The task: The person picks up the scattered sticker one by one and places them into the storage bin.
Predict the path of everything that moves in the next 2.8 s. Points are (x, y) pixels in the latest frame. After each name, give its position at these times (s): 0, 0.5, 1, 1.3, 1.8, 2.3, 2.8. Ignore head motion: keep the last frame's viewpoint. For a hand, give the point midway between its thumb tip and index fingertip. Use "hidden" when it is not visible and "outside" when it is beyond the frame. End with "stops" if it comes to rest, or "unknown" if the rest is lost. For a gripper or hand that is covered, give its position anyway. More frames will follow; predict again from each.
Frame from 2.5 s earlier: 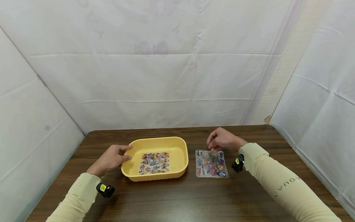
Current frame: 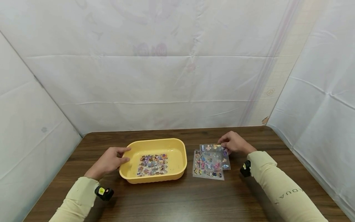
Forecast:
clear sticker sheet with purple, pink and blue characters: (215, 157) (214, 155) (214, 152) (214, 150) (208, 151) (201, 151) (189, 152)
right hand: (216, 145) (216, 143) (215, 140) (214, 139) (209, 138) (201, 138) (190, 137)

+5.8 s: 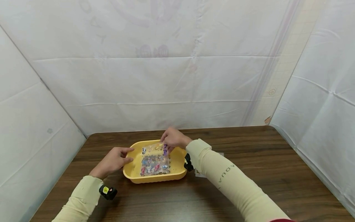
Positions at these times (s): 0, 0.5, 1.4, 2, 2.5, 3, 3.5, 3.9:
right hand: (157, 142) (157, 145) (159, 145) (160, 147) (158, 150) (158, 151) (160, 149) (165, 149)

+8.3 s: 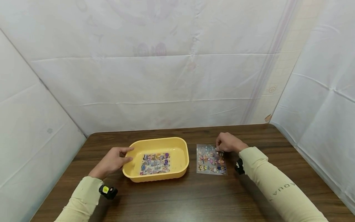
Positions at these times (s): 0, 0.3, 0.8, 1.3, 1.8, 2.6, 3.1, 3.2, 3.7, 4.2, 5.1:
clear sticker sheet with pink and orange cartoon figures: (211, 158) (211, 157) (211, 153) (211, 148) (208, 145) (197, 147) (190, 149) (188, 149) (182, 152) (177, 152) (163, 152)
right hand: (213, 150) (213, 144) (212, 140) (213, 135) (210, 133) (199, 133) (192, 134) (190, 134) (183, 136) (176, 135) (163, 136)

